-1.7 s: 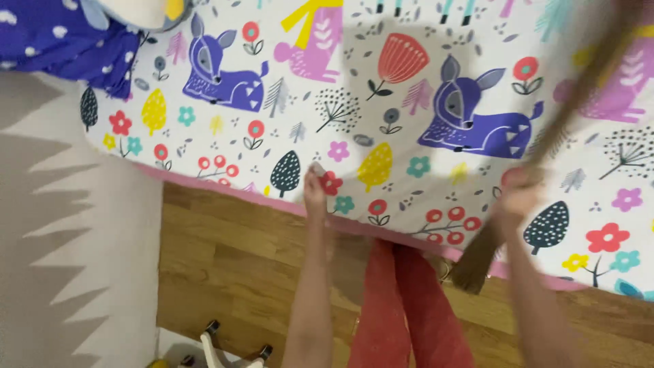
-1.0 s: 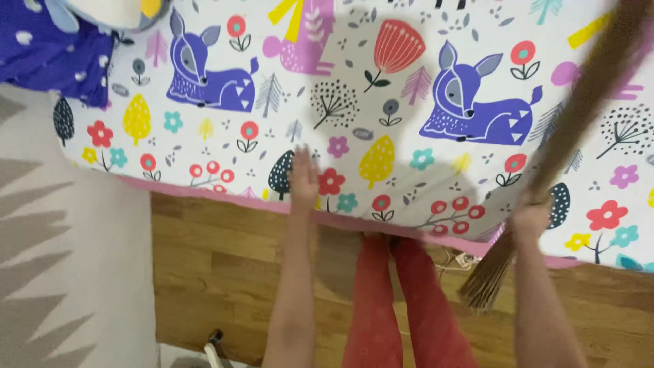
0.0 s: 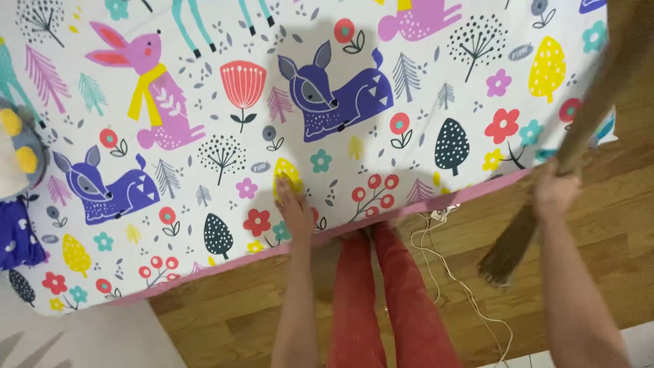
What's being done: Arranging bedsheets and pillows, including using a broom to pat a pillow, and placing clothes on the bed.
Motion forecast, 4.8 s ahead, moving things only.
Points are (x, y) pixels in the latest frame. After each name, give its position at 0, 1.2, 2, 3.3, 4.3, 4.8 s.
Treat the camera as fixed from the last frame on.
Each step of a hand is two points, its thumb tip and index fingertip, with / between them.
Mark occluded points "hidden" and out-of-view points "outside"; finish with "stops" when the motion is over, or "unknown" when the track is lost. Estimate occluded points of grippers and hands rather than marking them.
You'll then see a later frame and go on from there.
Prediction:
brown stick broom: (577, 138) (315, 177) (390, 132) (531, 22) (546, 26) (214, 272)
left hand: (297, 194)/(278, 178) (264, 177)/(269, 176) (300, 128)/(273, 126) (395, 109)/(386, 78) (308, 190)/(292, 174) (191, 277)/(191, 271)
right hand: (540, 161)/(553, 162) (364, 159)/(358, 148) (445, 168)/(449, 156) (558, 108)/(572, 102) (510, 104)/(529, 97) (262, 246)/(250, 233)

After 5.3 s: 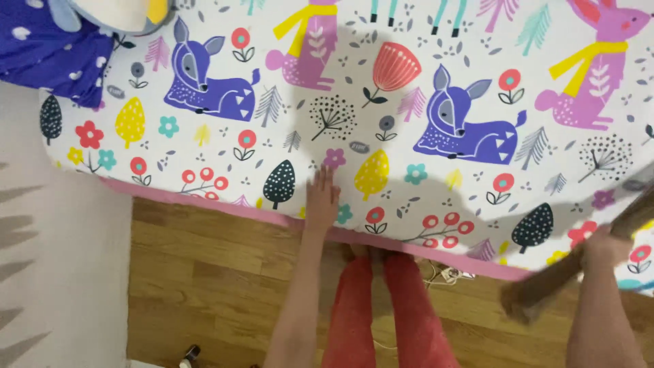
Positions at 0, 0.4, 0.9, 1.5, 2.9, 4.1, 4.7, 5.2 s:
brown stick broom: (628, 220) (359, 156) outside (615, 205) hidden hidden hidden hidden
left hand: (334, 185)/(327, 163) (371, 168)/(359, 147) (427, 185)/(420, 162) (520, 180)/(516, 155) (647, 153)/outside outside unknown
right hand: (595, 219)/(605, 233) (429, 210)/(434, 195) outside (612, 278)/(624, 271) outside outside unknown

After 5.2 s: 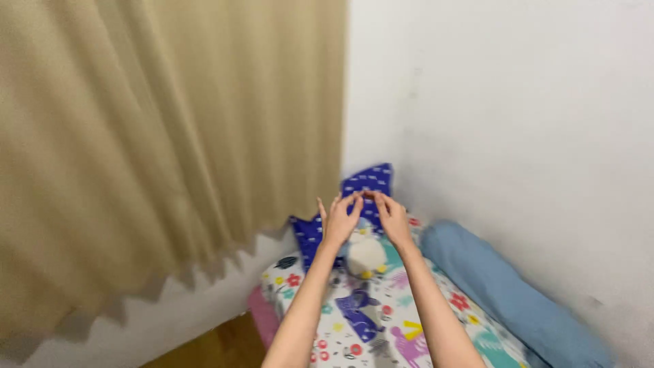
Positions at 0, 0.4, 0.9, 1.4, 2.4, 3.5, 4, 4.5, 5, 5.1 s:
left hand: (362, 203)/(359, 192) (116, 207)/(148, 203) outside outside unknown
right hand: (376, 195)/(367, 195) (183, 179)/(169, 194) outside outside unknown

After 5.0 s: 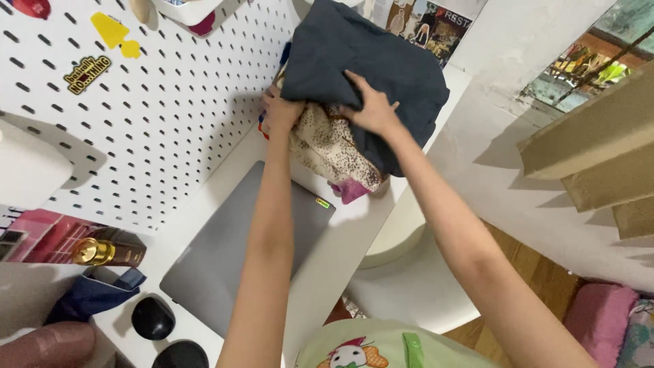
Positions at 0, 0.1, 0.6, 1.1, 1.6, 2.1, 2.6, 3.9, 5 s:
dark gray folded cloth: (368, 77) (365, 77) (376, 68) (385, 60) (391, 47) (432, 44) (416, 29) (375, 67) (345, 92)
cream and brown leaf-patterned blanket: (329, 145) (331, 149) (339, 135) (341, 119) (332, 126) (317, 144) (257, 181) (334, 175) (290, 217)
left hand: (307, 99)/(275, 85) (309, 102)/(278, 89) (318, 97)/(304, 107) (313, 121)/(317, 116) (293, 146)/(303, 133) (269, 175)/(281, 165) (252, 176)/(267, 164) (268, 154)/(280, 143) (205, 226)/(199, 223)
right hand: (343, 108)/(348, 70) (339, 127)/(340, 80) (380, 80)/(387, 80) (411, 59)/(386, 65) (448, 29)/(407, 45) outside outside (388, 126)/(381, 108) (378, 126)/(412, 122)

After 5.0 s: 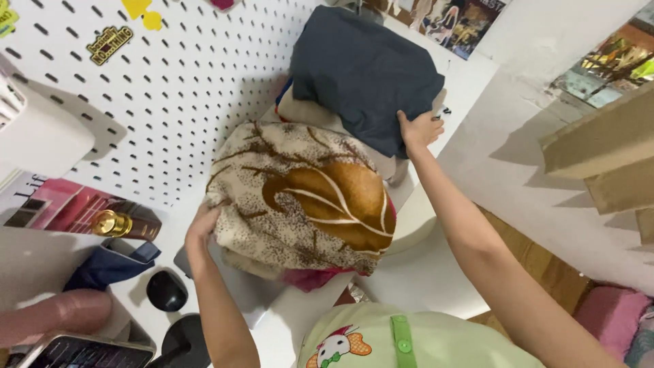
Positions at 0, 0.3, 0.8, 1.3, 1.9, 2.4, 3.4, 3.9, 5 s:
dark gray folded cloth: (366, 77) (353, 72) (328, 61) (288, 193) (290, 205) (298, 177) (344, 84) (350, 75) (336, 87)
cream and brown leaf-patterned blanket: (301, 202) (301, 205) (301, 205) (301, 205) (346, 193) (352, 164) (344, 60) stops
beige astronaut blanket: (353, 138) (353, 138) (389, 114) (370, 97) (365, 102) (383, 92) outside outside outside
left hand: (218, 205)/(211, 202) (292, 149)/(250, 109) (299, 76)/(284, 56) (287, 206)/(302, 186) (259, 237)/(244, 251) (278, 202)/(285, 200) (329, 102)/(321, 113) (422, 53)/(395, 19) (461, 138)/(452, 132)
right hand: (398, 114)/(433, 111) (375, 76)/(377, 75) (409, 128)/(412, 136) (382, 135)/(405, 149) (390, 116)/(385, 116) (410, 84)/(404, 79) outside outside (648, 267)/(653, 222)

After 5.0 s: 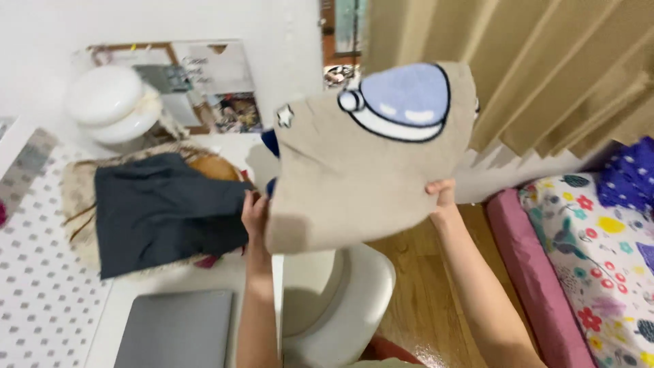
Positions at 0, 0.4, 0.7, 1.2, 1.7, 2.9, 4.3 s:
beige astronaut blanket: (368, 158) (491, 213) (588, 280) outside outside outside outside
left hand: (275, 190)/(277, 187) (388, 175)/(409, 185) (468, 197)/(482, 209) (628, 248)/(634, 264) outside outside outside
right hand: (431, 190)/(414, 162) (530, 260)/(528, 213) (648, 304)/outside outside outside outside outside

